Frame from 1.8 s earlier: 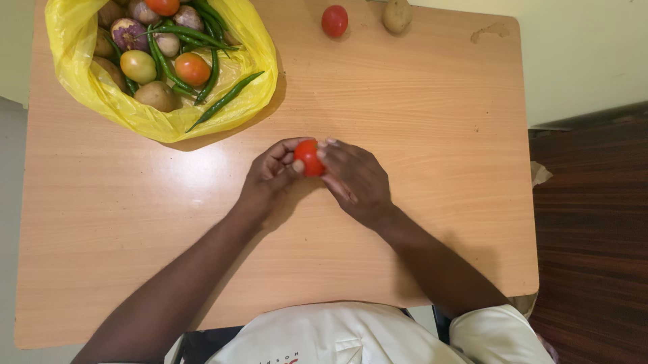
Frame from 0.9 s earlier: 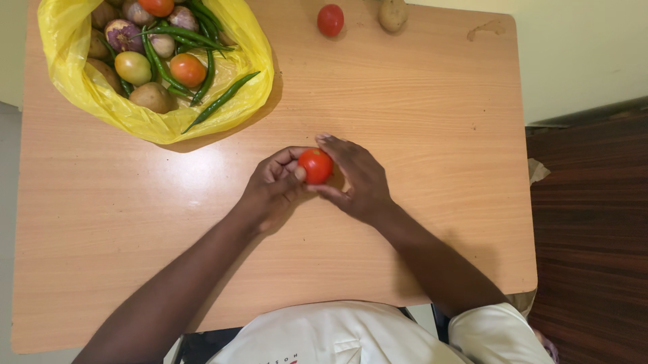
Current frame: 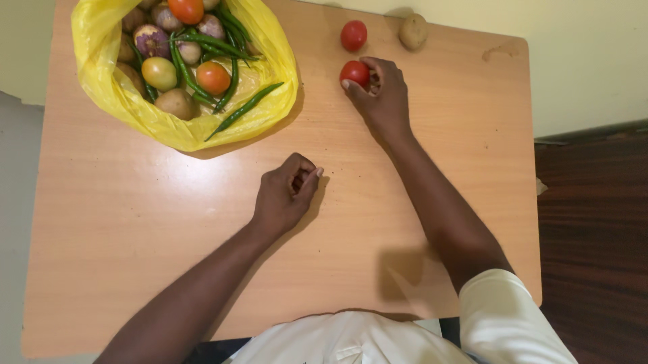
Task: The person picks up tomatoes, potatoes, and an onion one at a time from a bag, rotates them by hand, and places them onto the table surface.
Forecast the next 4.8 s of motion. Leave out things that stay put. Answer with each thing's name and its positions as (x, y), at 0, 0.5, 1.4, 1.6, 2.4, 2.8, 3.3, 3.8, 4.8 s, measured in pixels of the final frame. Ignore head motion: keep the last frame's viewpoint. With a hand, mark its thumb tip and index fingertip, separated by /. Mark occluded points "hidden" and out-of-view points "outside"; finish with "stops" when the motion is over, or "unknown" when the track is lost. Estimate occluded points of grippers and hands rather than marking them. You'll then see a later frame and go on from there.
red tomato: (354, 75) (354, 53) (336, 43) stops
small brown potato: (176, 104) (176, 104) (176, 104) (176, 104) (243, 106) (280, 107) (318, 164) (318, 169) (314, 162)
left hand: (319, 172)/(311, 176) (321, 172)/(311, 175) (314, 171)/(304, 168) (320, 168)/(310, 170) (286, 162)/(292, 153) (263, 143)/(285, 135) (312, 170)/(315, 160) (319, 186)/(311, 164) (315, 181)/(303, 160)
right hand: (344, 84)/(362, 58) (345, 72)/(370, 25) (315, 56)/outside (295, 56)/(297, 33) (168, 106)/(145, 96) (274, 135)/(266, 87) (324, 189)/(322, 155) (328, 188)/(322, 160) (314, 188)/(323, 144)

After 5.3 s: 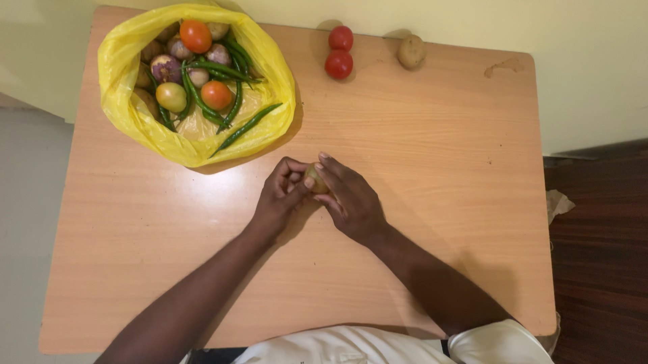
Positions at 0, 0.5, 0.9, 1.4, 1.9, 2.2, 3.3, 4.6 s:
small brown potato: (316, 179) (323, 192) (331, 192) (315, 187) (319, 183) (318, 188) (320, 181) (322, 187)
left hand: (309, 181)/(310, 173) (319, 193)/(322, 176) (327, 198)/(325, 176) (319, 189)/(320, 176) (318, 190)/(309, 165) (320, 190)/(317, 170) (315, 192)/(306, 159) (319, 191)/(319, 172)
right hand: (317, 197)/(319, 166) (319, 202)/(325, 162) (319, 206)/(325, 157) (320, 198)/(314, 179) (321, 200)/(324, 164) (318, 197)/(317, 170) (319, 197)/(325, 165) (317, 200)/(318, 169)

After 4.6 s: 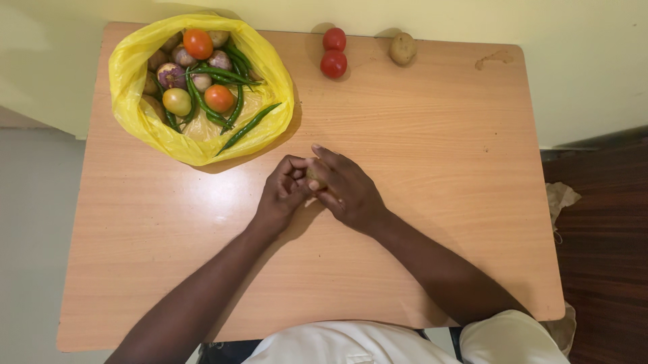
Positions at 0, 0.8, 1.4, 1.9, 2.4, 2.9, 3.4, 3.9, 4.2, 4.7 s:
left hand: (316, 182)/(315, 165) (318, 187)/(304, 155) (307, 172)/(305, 153) (318, 184)/(306, 158) (317, 184)/(315, 163) (317, 181)/(318, 155) (324, 197)/(317, 163) (325, 192)/(304, 157) (329, 197)/(312, 162) (327, 190)/(316, 151)
right hand: (314, 192)/(312, 160) (315, 192)/(313, 151) (321, 182)/(319, 159) (319, 184)/(318, 154) (320, 187)/(312, 168) (330, 176)/(322, 150) (319, 197)/(319, 149) (321, 191)/(319, 149) (318, 196)/(311, 155) (326, 185)/(320, 152)

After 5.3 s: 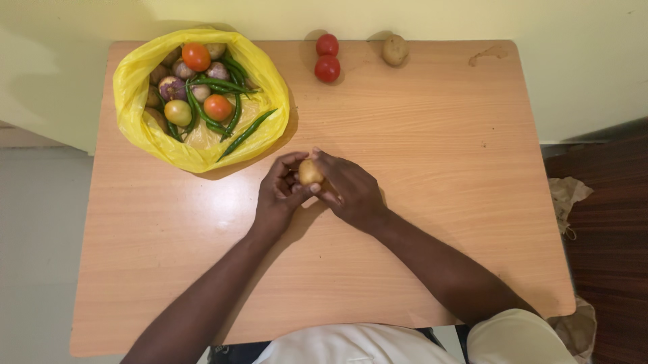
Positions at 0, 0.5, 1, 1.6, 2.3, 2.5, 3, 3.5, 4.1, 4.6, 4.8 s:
left hand: (316, 189)/(305, 160) (311, 187)/(299, 171) (313, 187)/(303, 170) (320, 199)/(308, 168) (316, 197)/(307, 167) (313, 192)/(310, 165) (314, 191)/(308, 170) (308, 189)/(301, 171) (313, 192)/(307, 173) (310, 192)/(301, 169) (307, 186)/(306, 173)
right hand: (317, 191)/(314, 155) (315, 192)/(311, 154) (312, 190)/(309, 161) (312, 199)/(312, 151) (310, 198)/(305, 161) (308, 191)/(306, 166) (310, 199)/(307, 162) (308, 193)/(307, 161) (314, 196)/(303, 161) (310, 193)/(307, 155) (304, 191)/(303, 160)

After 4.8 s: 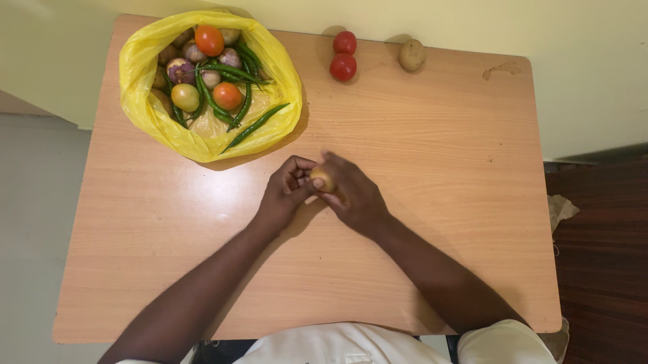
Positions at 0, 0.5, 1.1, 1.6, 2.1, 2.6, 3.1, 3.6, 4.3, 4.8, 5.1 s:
left hand: (321, 183)/(320, 170) (316, 181)/(318, 166) (313, 177)/(311, 159) (322, 189)/(321, 174) (327, 193)/(307, 161) (310, 171)/(316, 171) (315, 180)/(316, 172) (327, 195)/(322, 172) (330, 200)/(325, 169) (334, 203)/(322, 168) (324, 186)/(319, 161)
right hand: (317, 188)/(322, 157) (320, 194)/(319, 158) (316, 188)/(322, 166) (317, 195)/(312, 172) (321, 195)/(319, 160) (314, 198)/(322, 163) (318, 195)/(320, 170) (323, 196)/(317, 168) (317, 196)/(323, 153) stops

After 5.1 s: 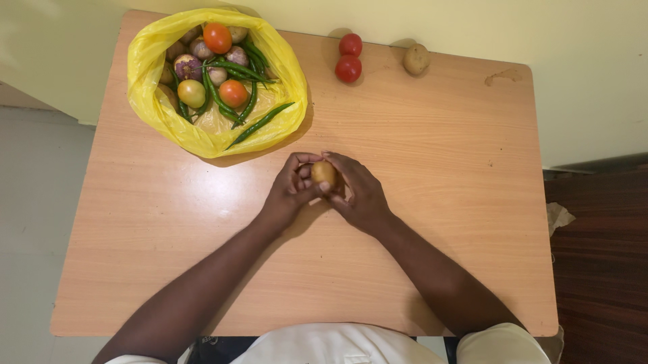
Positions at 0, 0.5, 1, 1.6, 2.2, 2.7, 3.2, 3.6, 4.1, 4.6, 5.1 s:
small brown potato: (324, 175) (332, 188) (331, 184) (331, 174) (325, 178) (322, 179) (327, 174) (331, 177) (320, 169) (327, 176) (329, 186)
left hand: (328, 183)/(323, 159) (329, 198)/(335, 175) (328, 187)/(330, 173) (330, 192)/(328, 163) (325, 185)/(324, 168) (326, 186)/(321, 167) (329, 184)/(318, 164) (334, 190)/(325, 166) (325, 181)/(314, 157) (329, 189)/(324, 169) (336, 194)/(331, 174)
right hand: (325, 195)/(326, 153) (322, 205)/(321, 159) (324, 196)/(325, 159) (327, 196)/(329, 151) (325, 194)/(323, 160) (324, 194)/(320, 165) (328, 192)/(328, 166) (331, 198)/(331, 155) (328, 191)/(329, 162) (328, 194)/(323, 167) (328, 199)/(324, 167)

